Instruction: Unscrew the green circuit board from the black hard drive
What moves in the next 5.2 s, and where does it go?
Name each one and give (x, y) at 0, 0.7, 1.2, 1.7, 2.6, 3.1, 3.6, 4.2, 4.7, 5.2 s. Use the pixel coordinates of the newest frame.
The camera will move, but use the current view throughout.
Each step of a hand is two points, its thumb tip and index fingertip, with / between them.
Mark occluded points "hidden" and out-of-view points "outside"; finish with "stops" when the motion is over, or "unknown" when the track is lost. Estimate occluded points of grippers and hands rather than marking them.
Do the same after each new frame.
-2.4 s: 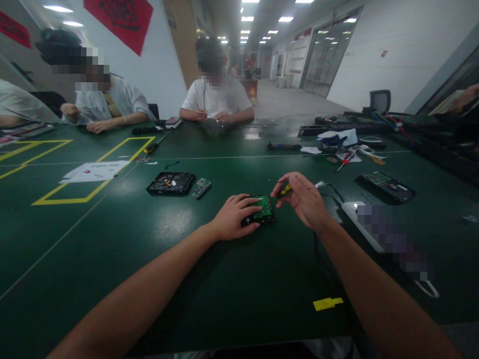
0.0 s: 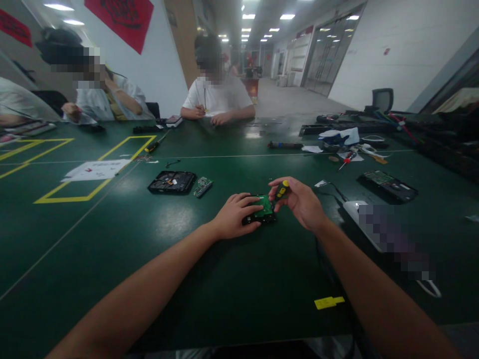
right hand: (290, 178)/(272, 185) (280, 184)/(276, 188) (282, 183)/(276, 188) (279, 186)/(278, 186) (281, 183)/(283, 182) (286, 179)/(279, 183) stops

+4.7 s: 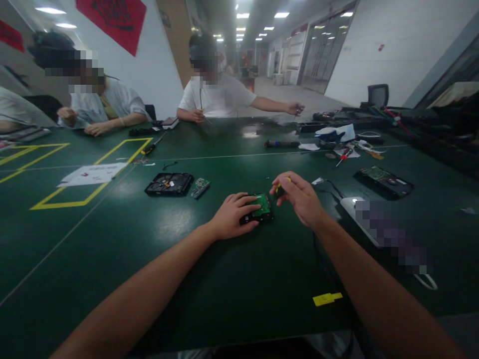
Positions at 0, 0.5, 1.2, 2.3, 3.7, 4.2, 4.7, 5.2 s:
yellow and black screwdriver: (280, 188) (279, 188) (282, 187) (282, 186) (268, 178) (264, 171) stops
left hand: (255, 224)/(261, 207) (256, 224)/(261, 207) (255, 224)/(262, 207) (256, 224)/(262, 207) (255, 215)/(258, 199) (254, 213)/(257, 196) stops
right hand: (282, 178)/(275, 183) (284, 178)/(272, 181) (288, 176)/(276, 182) (285, 175)/(280, 180) (268, 167)/(267, 165) (262, 162)/(260, 165) (265, 161)/(266, 161) (266, 157)/(265, 158)

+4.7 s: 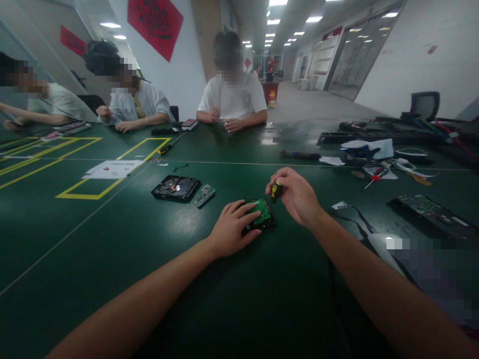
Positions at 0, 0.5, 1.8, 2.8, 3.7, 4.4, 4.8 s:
right hand: (277, 179)/(278, 179) (277, 174)/(277, 175) (269, 183)/(265, 183) (276, 188)/(266, 186) (274, 187)/(268, 186) (272, 183)/(271, 186) (272, 186)/(272, 180)

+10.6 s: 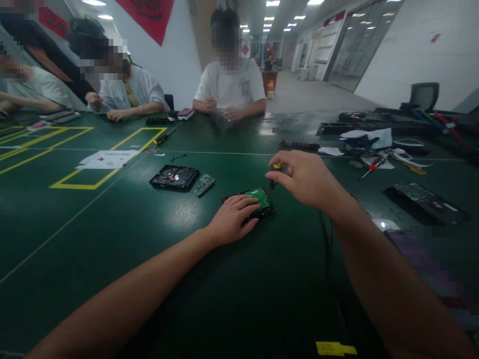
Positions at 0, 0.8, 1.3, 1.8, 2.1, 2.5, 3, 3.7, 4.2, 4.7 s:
right hand: (271, 172)/(271, 170) (274, 172)/(270, 169) (277, 169)/(273, 166) (277, 170)/(271, 165) (272, 168)/(271, 169) (280, 169)/(274, 161) (277, 170)/(269, 165) stops

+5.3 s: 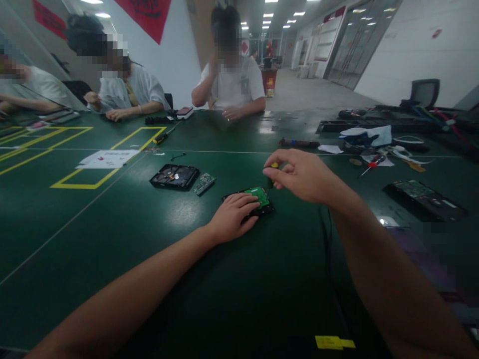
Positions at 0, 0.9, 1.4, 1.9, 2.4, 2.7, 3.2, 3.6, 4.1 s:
right hand: (269, 171)/(267, 171) (278, 168)/(270, 164) (277, 170)/(272, 165) (275, 170)/(271, 164) (278, 169)/(268, 168) (276, 167)/(271, 163) (278, 170)/(268, 167) (270, 167)/(271, 169) (280, 169)/(269, 165)

